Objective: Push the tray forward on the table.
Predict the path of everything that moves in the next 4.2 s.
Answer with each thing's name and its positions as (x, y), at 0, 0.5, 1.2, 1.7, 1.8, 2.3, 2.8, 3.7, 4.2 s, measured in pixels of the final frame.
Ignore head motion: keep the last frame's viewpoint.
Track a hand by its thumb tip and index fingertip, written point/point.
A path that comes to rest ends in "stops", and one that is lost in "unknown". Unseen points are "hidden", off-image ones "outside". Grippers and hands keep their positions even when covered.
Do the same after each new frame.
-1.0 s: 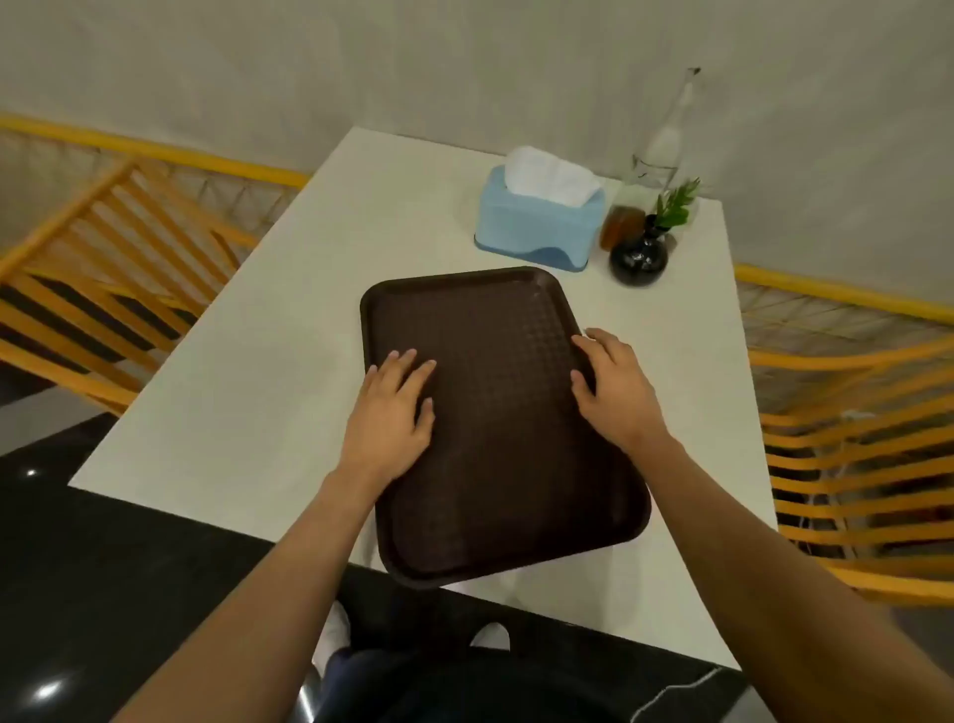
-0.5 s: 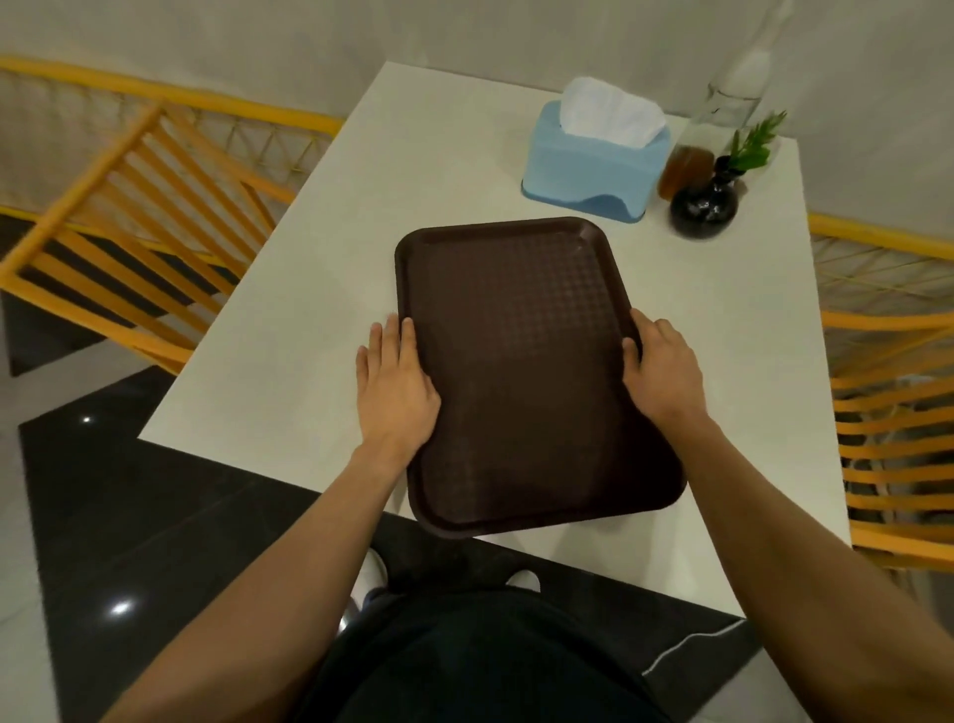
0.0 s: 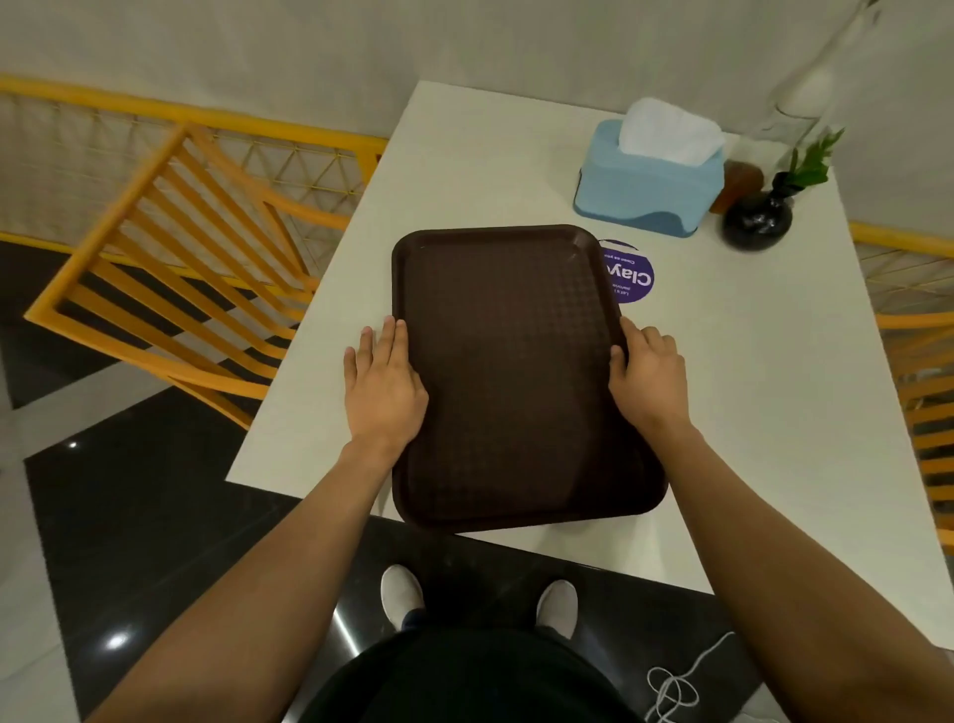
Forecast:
dark brown serving tray: (516, 367) (452, 338) (442, 272) (437, 291) (435, 298) (433, 309) (441, 307) (432, 307) (432, 293)
left hand: (407, 361)/(395, 323) (359, 324)/(346, 288) (344, 261)/(342, 234) (347, 286)/(339, 246) (345, 291)/(337, 250) (338, 297)/(338, 262) (344, 290)/(344, 254) (338, 291)/(335, 255) (377, 253)/(379, 214)
right hand: (614, 347)/(626, 322) (539, 347)/(573, 312) (520, 285)/(553, 256) (511, 316)/(557, 288) (508, 324)/(556, 296) (508, 337)/(556, 307) (515, 333)/(563, 306) (506, 331)/(555, 302) (549, 317)/(582, 301)

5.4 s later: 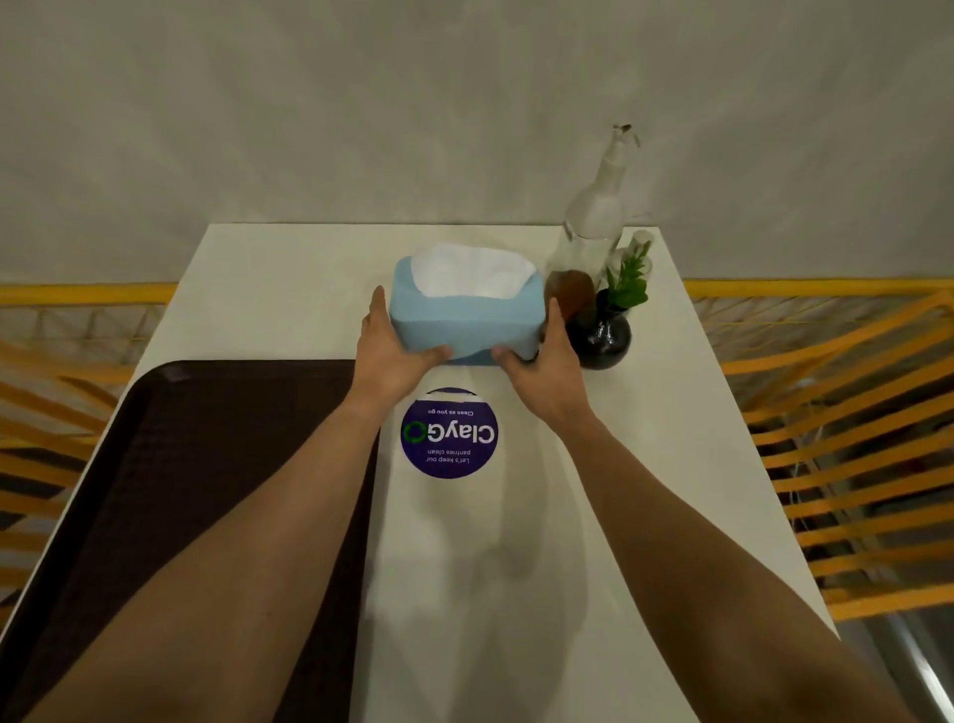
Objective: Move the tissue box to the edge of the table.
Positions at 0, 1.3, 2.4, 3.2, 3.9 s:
light blue tissue box: (468, 307) (244, 276) (227, 240) (249, 219) (252, 220)
left hand: (454, 349)/(385, 289) (208, 320)/(171, 273) (194, 284)/(167, 235) (208, 268)/(182, 235) (207, 266)/(185, 245)
right hand: (494, 346)/(539, 292) (274, 315)/(326, 275) (244, 264)/(297, 231) (266, 251)/(310, 224) (274, 253)/(316, 226)

